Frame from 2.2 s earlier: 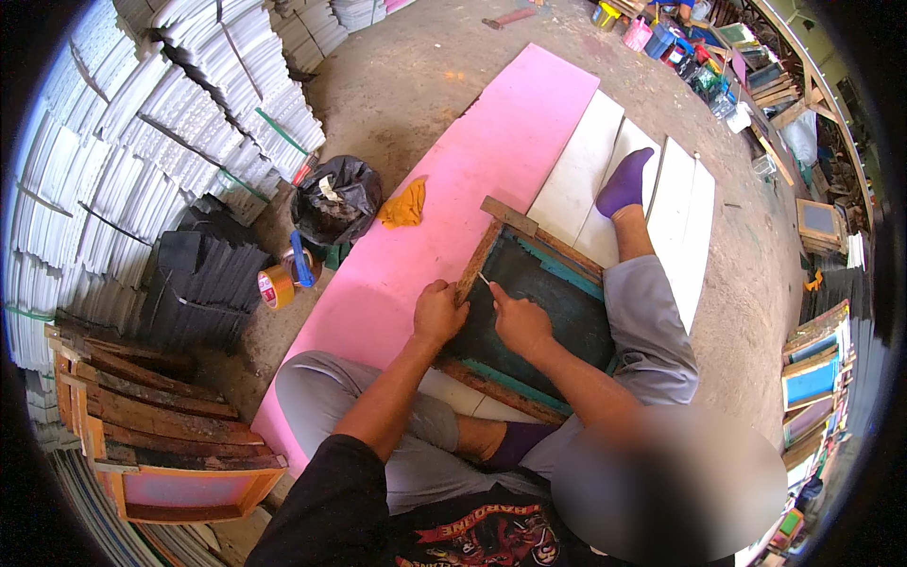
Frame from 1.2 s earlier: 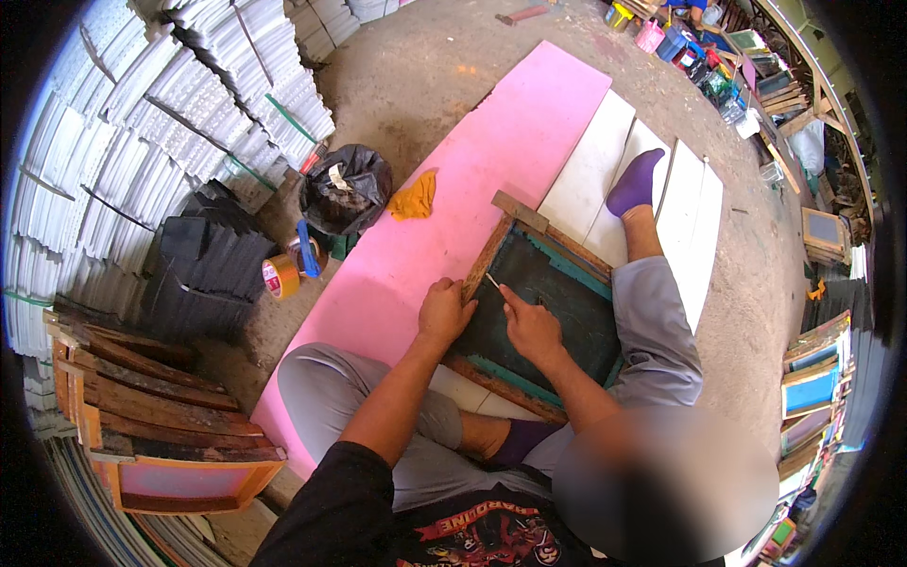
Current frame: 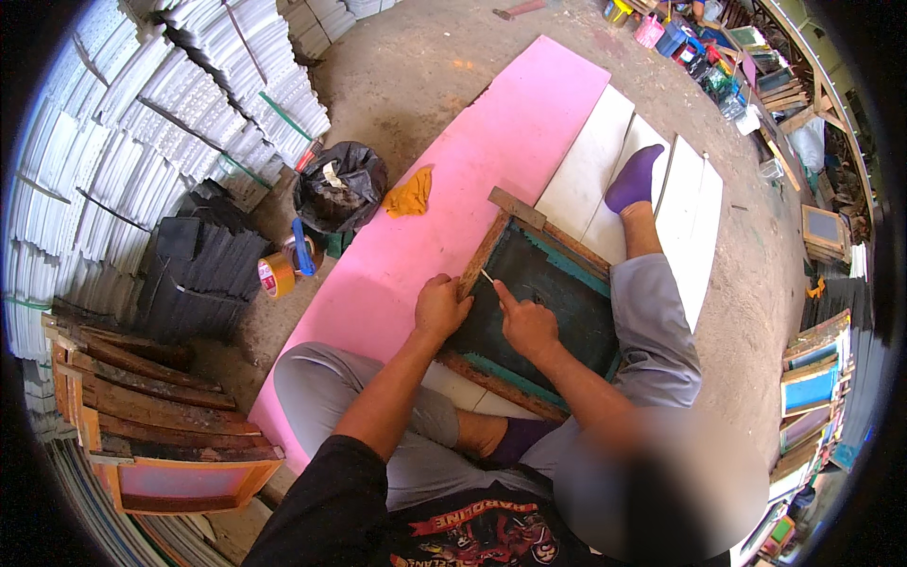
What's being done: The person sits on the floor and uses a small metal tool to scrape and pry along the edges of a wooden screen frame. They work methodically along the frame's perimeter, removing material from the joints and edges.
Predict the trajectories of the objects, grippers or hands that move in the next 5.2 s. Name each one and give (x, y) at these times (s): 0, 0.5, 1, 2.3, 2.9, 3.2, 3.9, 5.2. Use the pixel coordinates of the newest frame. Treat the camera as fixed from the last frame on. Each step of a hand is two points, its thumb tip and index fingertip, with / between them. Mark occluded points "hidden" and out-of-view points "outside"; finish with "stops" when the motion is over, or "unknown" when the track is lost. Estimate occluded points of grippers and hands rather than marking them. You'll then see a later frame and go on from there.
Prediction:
small metal screwdriver: (490, 279) (486, 287) (485, 287) (489, 285) (486, 285) (484, 284) (483, 292) (481, 295)
left hand: (469, 300)/(459, 286) (467, 305)/(454, 293) (467, 304)/(457, 295) (467, 305)/(454, 294) (463, 303)/(452, 296) (462, 303)/(449, 297) stops

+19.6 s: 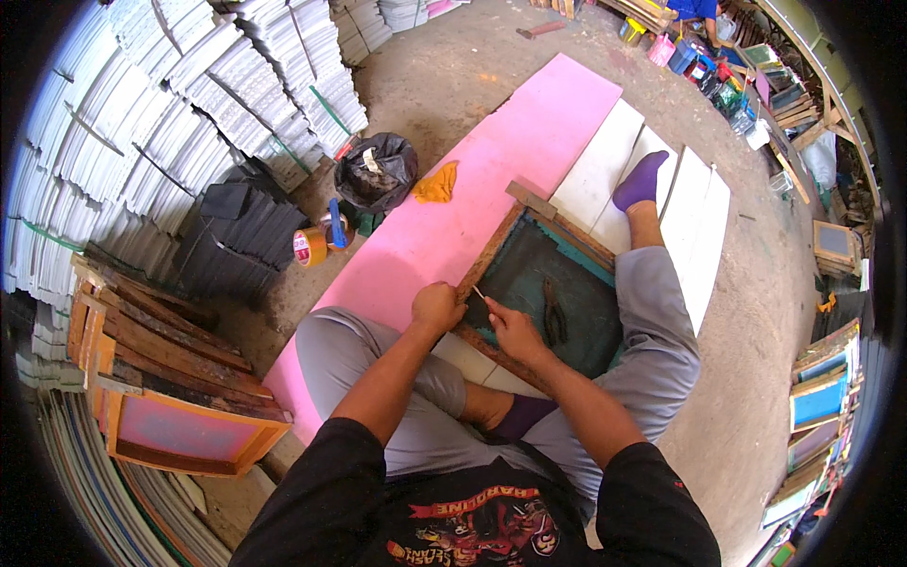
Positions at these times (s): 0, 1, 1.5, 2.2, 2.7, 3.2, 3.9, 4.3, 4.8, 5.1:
small metal screwdriver: (483, 298) (502, 283) (494, 287) (493, 287) (490, 288) (488, 286) (487, 288) (496, 286) stops
left hand: (463, 309)/(451, 301) (480, 286)/(469, 276) (477, 296)/(458, 295) stops
right hand: (491, 316)/(487, 295) (510, 307)/(510, 286) (503, 308)/(502, 292) (494, 301)/(494, 279) (498, 312)/(497, 291) (494, 312)/(497, 296) (496, 302)/(492, 291) (504, 306)/(501, 289) stops

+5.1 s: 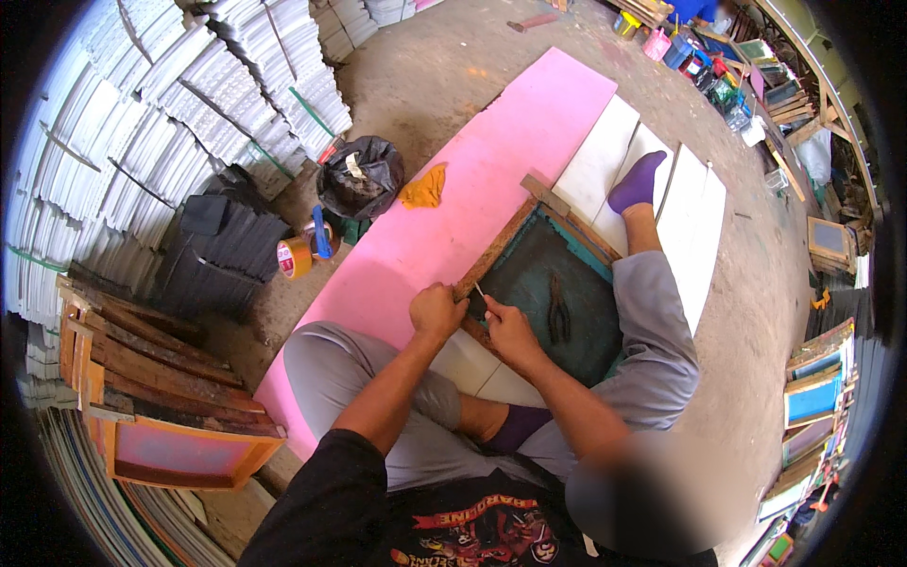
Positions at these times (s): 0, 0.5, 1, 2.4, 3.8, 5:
small metal screwdriver: (483, 295) (479, 294) (481, 297) (469, 304) (471, 312) (479, 306)
right hand: (490, 317)/(487, 295) (488, 316)/(486, 299) (487, 317)/(487, 299) (476, 323)/(478, 303) (473, 325)/(472, 311) (487, 333)/(486, 310)

